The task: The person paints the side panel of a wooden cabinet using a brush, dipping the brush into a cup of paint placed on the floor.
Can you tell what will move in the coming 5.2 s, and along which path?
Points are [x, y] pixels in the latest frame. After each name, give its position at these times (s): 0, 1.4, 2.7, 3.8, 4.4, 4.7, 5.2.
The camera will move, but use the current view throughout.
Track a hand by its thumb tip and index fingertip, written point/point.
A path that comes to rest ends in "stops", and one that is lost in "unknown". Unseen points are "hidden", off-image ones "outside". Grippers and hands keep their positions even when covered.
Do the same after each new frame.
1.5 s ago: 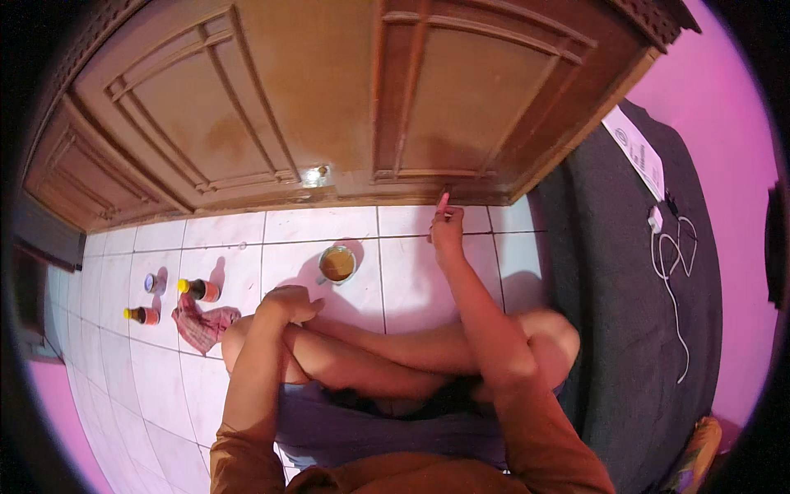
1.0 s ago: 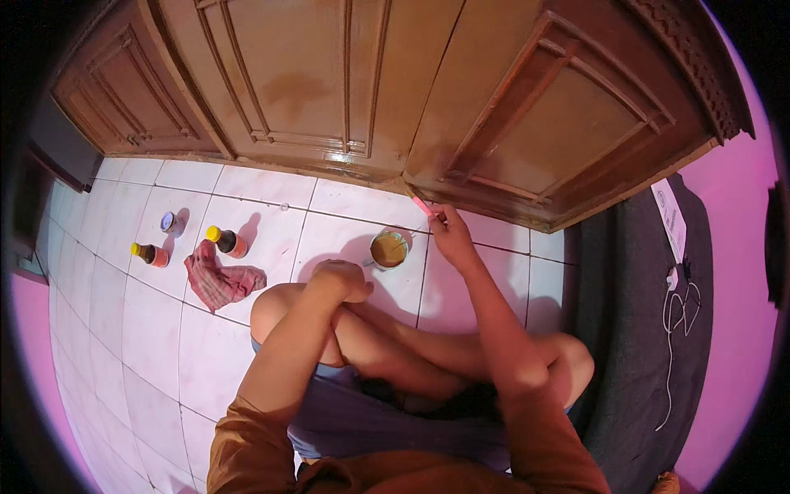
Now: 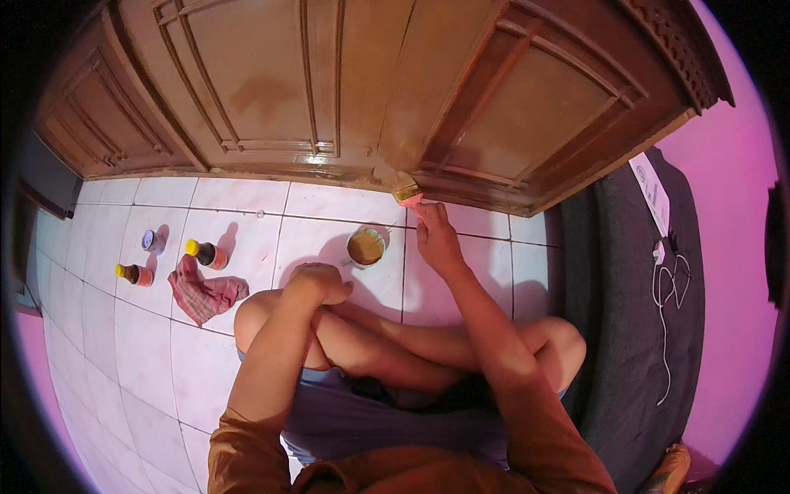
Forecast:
paintbrush with pink handle: [411, 200] [392, 202] [471, 202] [496, 207] [416, 201] [396, 195] [502, 212]
left hand: [348, 288]/[328, 290] [349, 285]/[317, 288] [343, 282]/[312, 284] [331, 281]/[300, 282] [340, 286]/[312, 290] [350, 282]/[320, 289] [353, 285]/[323, 295]
right hand: [424, 223]/[421, 207] [394, 225]/[396, 208] [475, 211]/[473, 211] [497, 216]/[494, 213] [423, 214]/[423, 212] [405, 203]/[402, 196] [505, 222]/[500, 215]

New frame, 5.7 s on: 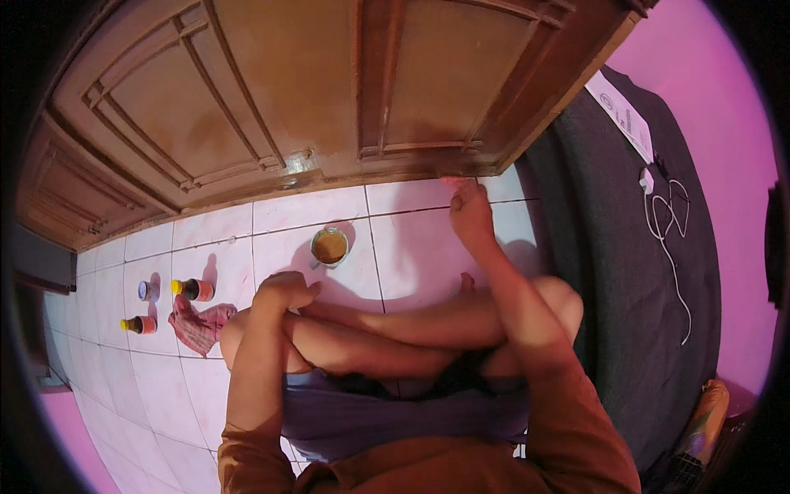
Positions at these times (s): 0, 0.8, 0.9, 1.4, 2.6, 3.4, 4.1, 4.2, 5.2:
paintbrush with pink handle: [454, 183] [436, 184] [425, 184] [418, 175] [394, 196] [383, 196] [380, 195] [375, 193] [350, 167]
left hand: [320, 284]/[298, 296] [315, 287]/[291, 297] [313, 288]/[290, 298] [312, 288]/[289, 298] [320, 287]/[299, 301] [333, 280]/[320, 286] [336, 282]/[329, 288] stops
right hand: [457, 196]/[453, 182] [440, 199]/[432, 184] [431, 198]/[424, 183] [422, 194]/[417, 179] [399, 212]/[395, 197] [391, 208]/[390, 199] [387, 206]/[389, 196] [383, 202]/[383, 194] [360, 174]/[355, 168]

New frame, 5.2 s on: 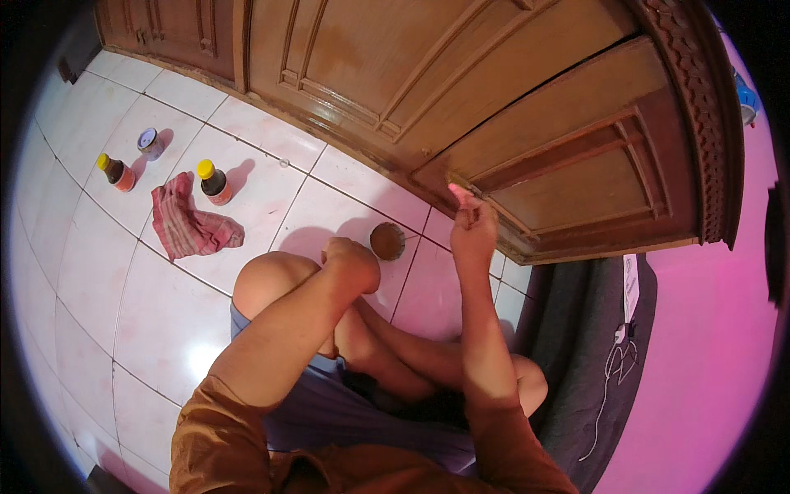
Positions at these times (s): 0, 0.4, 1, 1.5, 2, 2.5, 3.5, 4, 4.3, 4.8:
paintbrush with pink handle: [462, 194] [447, 204] [467, 238] [481, 235] [489, 235] [515, 254] [494, 247] [511, 252] [515, 259] [520, 259]
left hand: [374, 277]/[353, 274] [374, 276]/[351, 274] [373, 274]/[345, 268] [364, 275]/[328, 267] [358, 272]/[317, 263] [349, 265]/[311, 260] [336, 254]/[300, 254] [336, 257]/[299, 252] [336, 251]/[300, 251] [342, 260]/[305, 252]
right hand: [465, 206]/[464, 198] [454, 221]/[455, 211] [471, 251]/[473, 239] [478, 245]/[485, 236] [482, 248]/[489, 235] [511, 265]/[512, 256] [499, 246]/[487, 250] [515, 254]/[505, 257] [519, 259]/[509, 260] [523, 260]/[514, 259]

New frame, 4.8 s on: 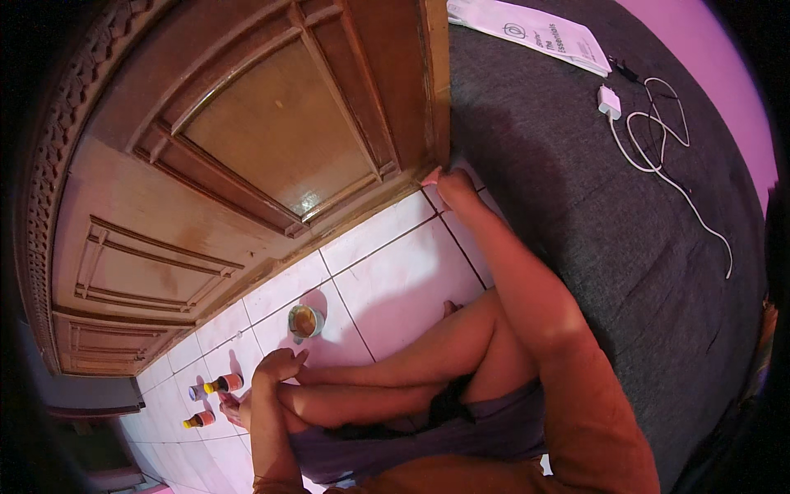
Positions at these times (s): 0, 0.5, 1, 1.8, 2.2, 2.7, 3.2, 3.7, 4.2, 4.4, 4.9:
paintbrush with pink handle: [432, 178] [429, 170] [439, 111] [446, 155] outside [428, 64] [431, 139] outside [445, 169] [437, 150] [411, 35]
right hand: [435, 175]/[429, 184] [430, 159]/[434, 173] [454, 128]/[450, 128] [446, 148]/[437, 164] outside [448, 83]/[442, 95] [442, 140]/[427, 149] outside/[442, 8] [460, 168]/[457, 174] [441, 145]/[430, 156] [438, 62]/[427, 64]

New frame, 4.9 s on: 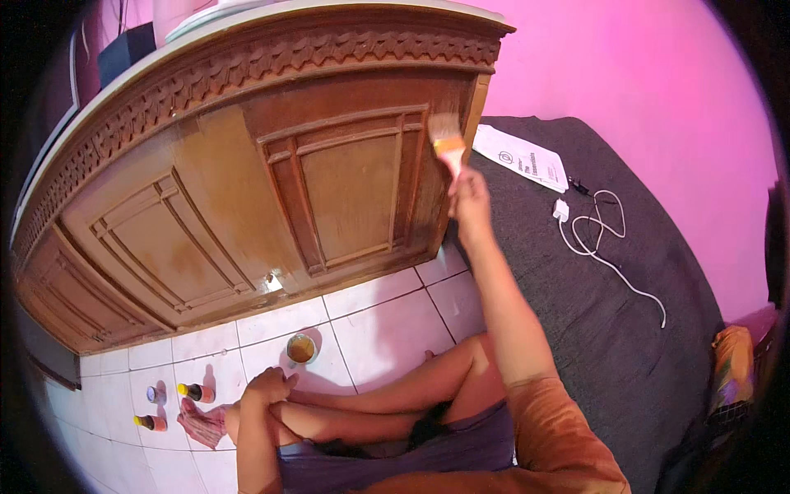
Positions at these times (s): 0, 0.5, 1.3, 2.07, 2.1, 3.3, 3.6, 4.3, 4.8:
paintbrush with pink handle: [451, 153] [426, 268] [427, 251] [468, 118] [466, 113] [460, 176] [449, 184] [475, 105] [469, 134]
left hand: [297, 378]/[281, 386] outside outside outside outside outside outside outside outside
right hand: [463, 175]/[454, 174] [431, 268]/[429, 273] [431, 254]/[433, 255] [481, 141]/[472, 136] [481, 134]/[472, 129] [465, 203]/[468, 191] [451, 206]/[454, 196] [491, 134]/[485, 120] [479, 165]/[477, 151]

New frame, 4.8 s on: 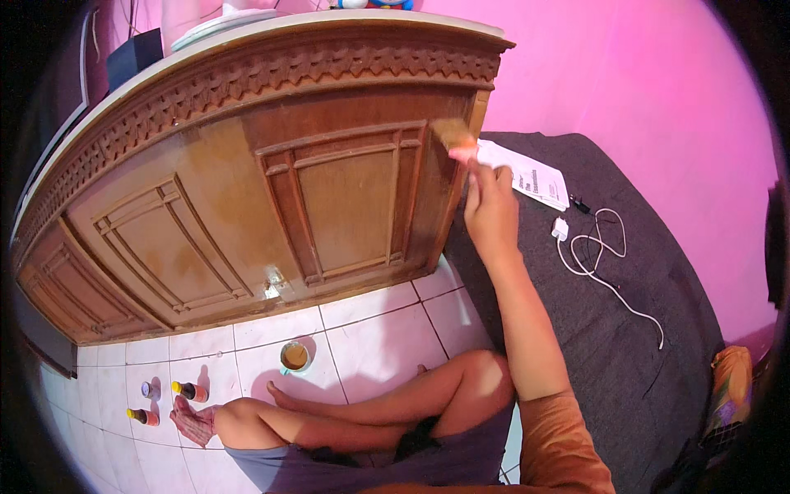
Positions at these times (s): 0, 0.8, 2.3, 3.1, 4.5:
paintbrush with pink handle: [463, 151] [455, 152] [464, 143] [437, 182] [430, 250]
left hand: outside outside [325, 421]/[326, 414] [328, 423]/[327, 414] [331, 419]/[331, 409]
right hand: [472, 182]/[471, 167] [463, 176]/[463, 163] [463, 174]/[470, 158] [439, 211]/[448, 193] [432, 271]/[438, 256]

